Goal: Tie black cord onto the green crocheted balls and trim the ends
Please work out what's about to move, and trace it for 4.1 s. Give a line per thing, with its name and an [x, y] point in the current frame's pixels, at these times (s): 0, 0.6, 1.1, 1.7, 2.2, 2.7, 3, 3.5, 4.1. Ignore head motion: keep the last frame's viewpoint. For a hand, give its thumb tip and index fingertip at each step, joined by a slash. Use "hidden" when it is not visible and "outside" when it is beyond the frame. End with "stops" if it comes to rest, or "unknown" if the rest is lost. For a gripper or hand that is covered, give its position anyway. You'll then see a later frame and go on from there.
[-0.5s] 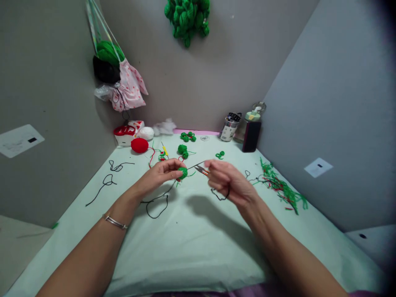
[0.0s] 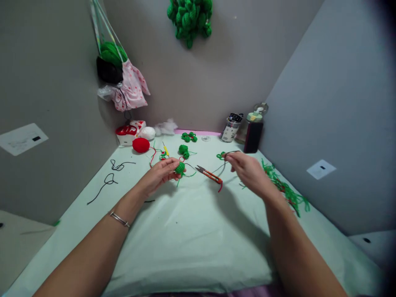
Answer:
green crocheted ball: [180, 168] [189, 178] [187, 170] [186, 171] [194, 178] [194, 176] [199, 182] [203, 185] [195, 176]
long black cord: [215, 171] [211, 192] [212, 177] [217, 197] [210, 181] [209, 187] [209, 186] [211, 192] hidden
left hand: [181, 162]/[184, 165] [190, 172]/[195, 175] [187, 164]/[187, 168] [189, 165]/[186, 169] [195, 183]/[196, 171] [197, 182]/[198, 171] [202, 187]/[201, 178] [204, 190]/[206, 181] [198, 182]/[196, 171]
right hand: [223, 159]/[223, 165] [209, 171]/[210, 181] [213, 163]/[207, 167] [225, 166]/[219, 175] [215, 164]/[209, 164] [206, 174]/[201, 186] [210, 171]/[205, 180] [210, 170]/[206, 177] [205, 181]/[197, 192]

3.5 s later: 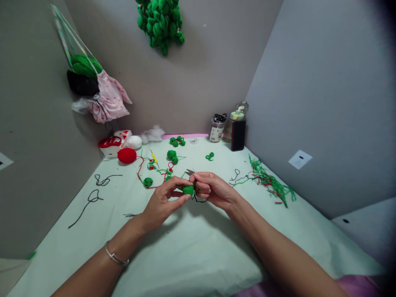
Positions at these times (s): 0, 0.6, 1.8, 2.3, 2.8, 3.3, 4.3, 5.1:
green crocheted ball: [188, 191] [180, 182] [175, 177] [175, 178] [178, 180] [177, 178] [166, 172] [175, 177]
long black cord: [197, 196] hidden [185, 198] [184, 199] [183, 203] [183, 201] [182, 194] [182, 194]
left hand: [190, 196]/[192, 187] [184, 188]/[181, 177] [177, 179]/[171, 174] [179, 181]/[172, 174] [180, 182]/[174, 180] [179, 181]/[175, 175] [169, 173]/[164, 169] [176, 178]/[174, 172]
right hand: [194, 175]/[191, 182] [189, 187]/[183, 199] [187, 188]/[186, 193] [186, 190]/[186, 196] [184, 189]/[184, 194] [183, 187]/[181, 187] [179, 277]/outside [182, 251]/[179, 262]

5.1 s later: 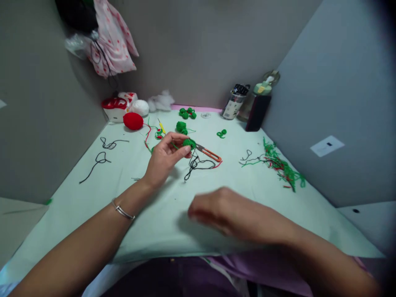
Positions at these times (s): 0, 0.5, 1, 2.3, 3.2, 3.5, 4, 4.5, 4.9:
green crocheted ball: [189, 145] [190, 147] [189, 146] [192, 156] [175, 139] [175, 136] [157, 127] [167, 135] [171, 135]
long black cord: [196, 164] [190, 171] [193, 170] [192, 174] [212, 167] [189, 162] [168, 172] [173, 199] [179, 208]
left hand: [192, 146]/[188, 140] [194, 150]/[191, 142] [193, 148]/[188, 143] [197, 160]/[198, 153] [179, 142]/[182, 134] [177, 136]/[180, 131] [161, 128]/[160, 120] [171, 134]/[171, 128] [171, 132]/[174, 129]
right hand: [193, 215]/[189, 224] [196, 157]/[196, 159] [198, 159]/[190, 155] [201, 151]/[201, 154] [287, 88]/[270, 101] [190, 141]/[191, 143] [176, 191]/[171, 203] [191, 263]/[188, 270] [207, 138]/[198, 141]

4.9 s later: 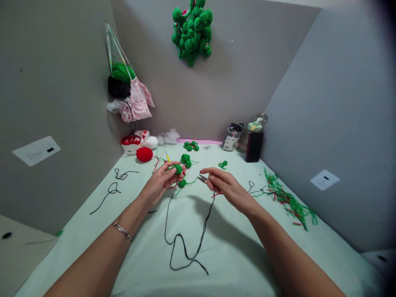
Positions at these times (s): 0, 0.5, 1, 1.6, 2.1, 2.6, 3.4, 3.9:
green crocheted ball: [178, 170] [187, 176] [188, 177] [189, 179] [191, 181] [199, 181] [182, 177] [180, 173]
long black cord: [183, 246] [183, 246] [183, 245] [183, 245] [183, 245] [183, 246] [179, 218] [206, 213]
left hand: [178, 168]/[180, 164] [189, 176]/[190, 171] [190, 178]/[191, 172] [190, 179]/[190, 175] [195, 184]/[192, 179] [195, 182]/[192, 178] [187, 177]/[189, 169] [182, 173]/[185, 167]
right hand: [208, 174]/[201, 176] [201, 182]/[199, 184] [200, 187]/[197, 191] [196, 184]/[195, 188] [197, 183]/[200, 183] [207, 176]/[205, 179] [255, 157]/[246, 162] [236, 150]/[231, 149]

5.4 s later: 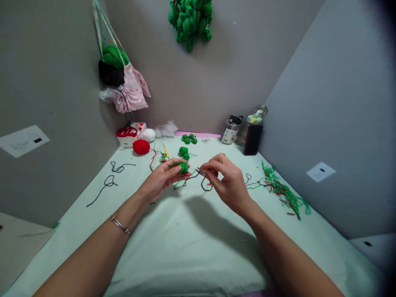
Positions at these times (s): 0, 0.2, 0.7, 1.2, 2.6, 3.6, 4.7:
green crocheted ball: [183, 167] [185, 169] [184, 170] [187, 172] [188, 173] [182, 174] [175, 164]
long black cord: [204, 183] [204, 185] [204, 185] [204, 186] [202, 188] [183, 191] [233, 236]
left hand: [183, 167]/[187, 163] [184, 168]/[188, 164] [185, 170]/[188, 165] [187, 172]/[190, 167] [190, 175]/[190, 169] [194, 179]/[186, 175] [179, 166]/[170, 151]
right hand: [206, 168]/[201, 172] [204, 170]/[199, 175] [205, 170]/[199, 176] [196, 172]/[197, 175] [194, 172]/[196, 174] [191, 176]/[188, 178] [282, 137]/[262, 144]

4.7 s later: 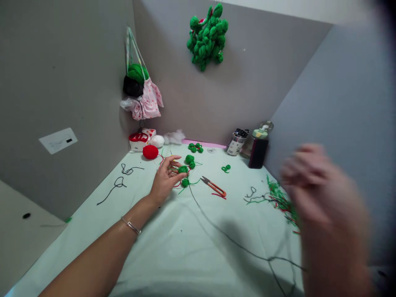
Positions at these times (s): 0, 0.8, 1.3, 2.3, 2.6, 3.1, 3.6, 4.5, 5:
green crocheted ball: [183, 171] [188, 177] [195, 178] [192, 172] [192, 173] [195, 176] [195, 177] [196, 179] [198, 181]
long black cord: [238, 245] [184, 202] [227, 230] [228, 229] [227, 231] [223, 226] stops
left hand: [187, 174]/[180, 158] [194, 181]/[193, 168] [199, 184]/[201, 171] [192, 175]/[193, 167] [194, 176]/[193, 168] [198, 180]/[194, 171] [199, 181]/[192, 173] [200, 183]/[196, 175] [202, 185]/[197, 179]
right hand: [286, 155]/[268, 159] [184, 216]/[181, 225] [204, 195]/[195, 199] [205, 188]/[200, 190] [198, 198]/[195, 201] [201, 188]/[200, 193] [200, 189]/[199, 195] [206, 187]/[198, 187] [203, 186]/[204, 189]

